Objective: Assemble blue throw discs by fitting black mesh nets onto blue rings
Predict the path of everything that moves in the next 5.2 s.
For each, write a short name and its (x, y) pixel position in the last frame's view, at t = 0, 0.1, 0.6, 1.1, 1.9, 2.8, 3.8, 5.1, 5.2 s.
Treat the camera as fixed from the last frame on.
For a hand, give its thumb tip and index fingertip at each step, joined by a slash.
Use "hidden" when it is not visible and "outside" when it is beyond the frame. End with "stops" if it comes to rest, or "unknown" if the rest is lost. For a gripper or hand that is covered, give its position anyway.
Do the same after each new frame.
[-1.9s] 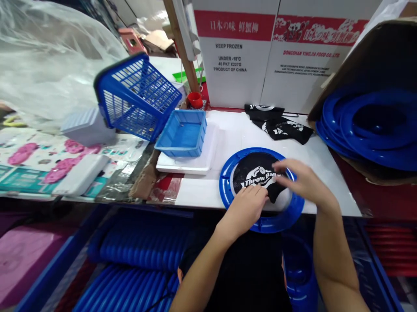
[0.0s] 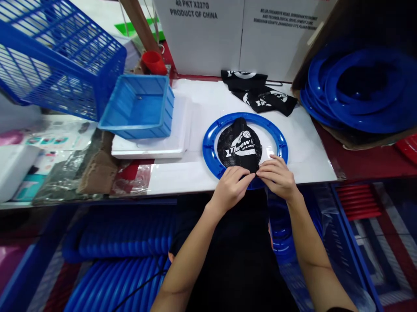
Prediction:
blue plastic ring: (245, 151) (246, 150) (246, 150) (247, 150) (257, 162) (253, 164) stops
black mesh net with white logo: (240, 147) (241, 147) (241, 146) (241, 147) (246, 162) (243, 164) stops
left hand: (249, 177)/(256, 176) (247, 178)/(255, 178) (247, 178)/(254, 179) (250, 179)/(253, 180) (227, 148)/(227, 149) (231, 150)/(228, 156) (216, 151)/(219, 153) stops
right hand: (258, 174)/(255, 178) (259, 175)/(255, 180) (260, 178)/(257, 180) (264, 179)/(256, 180) (226, 143)/(227, 150) (224, 143)/(221, 142) (221, 147)/(219, 142) (216, 144)/(219, 142) (225, 136)/(229, 136)

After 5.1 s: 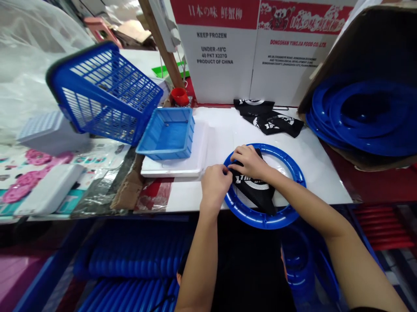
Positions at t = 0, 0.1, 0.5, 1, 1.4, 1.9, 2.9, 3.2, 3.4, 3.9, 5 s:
blue plastic ring: (265, 185) (263, 186) (256, 193) (249, 207) (245, 201) (244, 201) (247, 200) (248, 201) (255, 199) (253, 198) (253, 196)
black mesh net with white logo: (253, 182) (252, 182) (251, 188) (246, 203) (244, 197) (243, 195) (246, 196) (247, 195) (254, 193) (252, 194) (252, 190)
left hand: (226, 171)/(229, 174) (226, 170)/(229, 172) (228, 194)/(223, 187) (249, 175)/(251, 170) (253, 172)/(255, 169) (252, 158)/(254, 162) (252, 157)/(251, 162) (251, 159)/(250, 160) (246, 171)/(244, 165) (248, 175)/(242, 164) (234, 157)/(232, 159)
right hand: (228, 164)/(232, 162) (237, 157)/(241, 157) (270, 178)/(271, 177) (258, 173)/(259, 173) (257, 165)/(258, 165) (257, 160)/(258, 159) (260, 159)/(258, 160) (264, 161)/(262, 161) (268, 161)/(261, 162) (256, 166)/(249, 163) (255, 156)/(256, 159)

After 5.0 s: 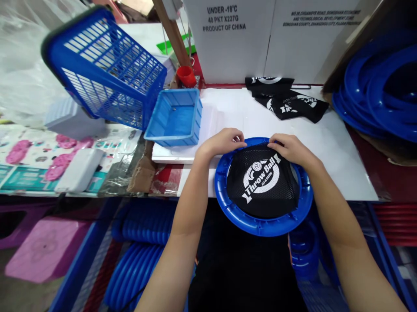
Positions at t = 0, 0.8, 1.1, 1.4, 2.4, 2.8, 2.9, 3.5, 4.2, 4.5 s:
left hand: (245, 145)/(242, 147) (260, 141)/(264, 137) (261, 150)/(263, 150) (247, 142)/(249, 146) (243, 145)/(248, 143) (244, 144)/(250, 142) (244, 144)/(251, 141) (243, 145)/(249, 137) (241, 146)/(251, 143) (240, 147)/(251, 146)

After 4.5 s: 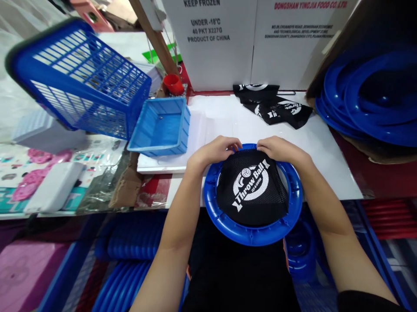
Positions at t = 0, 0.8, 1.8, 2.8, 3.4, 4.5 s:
blue plastic ring: (253, 194) (252, 193) (251, 191) (252, 191) (256, 184) (253, 194)
left hand: (231, 153)/(241, 152) (239, 147)/(242, 150) (237, 147)/(243, 147) (241, 149)/(243, 151) (238, 139)/(242, 140) (247, 172)/(246, 164)
right hand: (258, 149)/(260, 154) (248, 147)/(250, 151) (247, 145)/(249, 148) (250, 147)/(250, 150) (259, 148)/(253, 143) (251, 163)/(248, 161)

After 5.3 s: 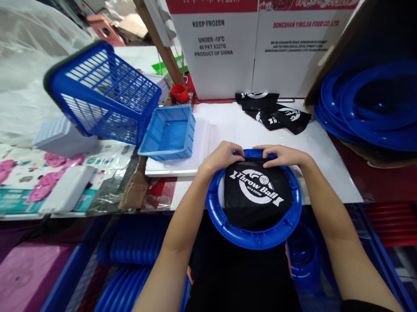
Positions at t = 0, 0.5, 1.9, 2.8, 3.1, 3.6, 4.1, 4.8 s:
right hand: (262, 166)/(268, 163) (262, 159)/(266, 159) (263, 157)/(264, 159) (271, 162)/(273, 163) (270, 161)/(273, 162) (270, 160)/(273, 162) (271, 161)/(273, 163) (257, 155)/(259, 157)

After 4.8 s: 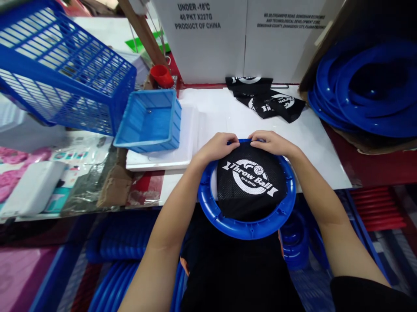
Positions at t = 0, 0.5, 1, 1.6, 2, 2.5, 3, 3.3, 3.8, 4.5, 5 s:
blue plastic ring: (247, 189) (247, 188) (248, 188) (247, 188) (248, 188) (248, 188) (248, 188) (247, 188) (255, 179) (248, 180) (249, 187)
black mesh net with white logo: (250, 180) (251, 179) (251, 179) (251, 179) (251, 180) (251, 180) (251, 180) (251, 180) (258, 172) (252, 176) (253, 183)
left hand: (237, 144)/(237, 148) (238, 142)/(239, 146) (238, 143)/(239, 146) (245, 147)/(248, 148) (244, 146)/(248, 149) (247, 150)/(248, 148) (248, 154)/(249, 148) (237, 140)/(239, 142) (241, 151)/(248, 136) (246, 167)/(243, 155) (240, 166)/(232, 160)
right hand: (250, 144)/(253, 147) (249, 142)/(251, 145) (249, 143)/(253, 146) (249, 142)/(250, 145) (248, 141)/(251, 145) (249, 141)/(253, 146) (248, 142)/(251, 143) (253, 149)/(252, 150) (263, 142)/(263, 145) (262, 149)/(262, 147) (256, 159)/(259, 155)

